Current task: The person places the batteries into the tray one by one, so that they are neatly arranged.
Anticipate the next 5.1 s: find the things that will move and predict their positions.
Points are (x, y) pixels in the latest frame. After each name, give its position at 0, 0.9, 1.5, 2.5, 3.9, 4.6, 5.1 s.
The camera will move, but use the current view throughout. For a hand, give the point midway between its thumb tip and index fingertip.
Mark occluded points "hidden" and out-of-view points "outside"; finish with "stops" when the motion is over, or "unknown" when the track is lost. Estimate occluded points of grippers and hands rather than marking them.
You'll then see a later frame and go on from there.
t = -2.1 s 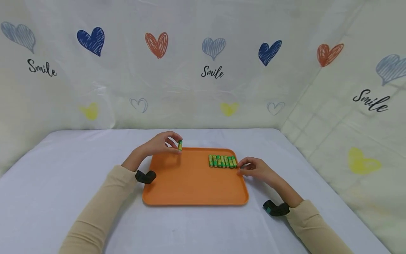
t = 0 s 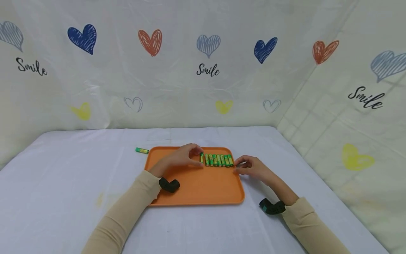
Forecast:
left hand: (209, 160) (211, 161) (207, 161) (191, 162) (160, 148) (149, 151) (147, 155)

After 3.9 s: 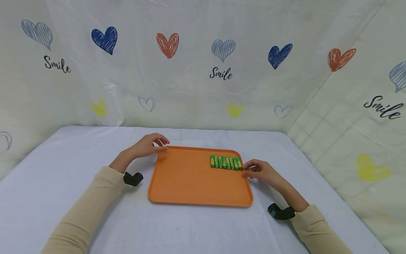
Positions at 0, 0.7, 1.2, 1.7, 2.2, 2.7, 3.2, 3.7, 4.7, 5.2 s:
green and yellow battery: hidden (152, 149) (152, 151) (153, 151) (157, 149) (161, 147) (170, 145) (180, 144) (203, 154) (205, 158)
left hand: (172, 147) (161, 150) (159, 153) (158, 153) (163, 152) (167, 151) (174, 148) (185, 147) (208, 157) (212, 159)

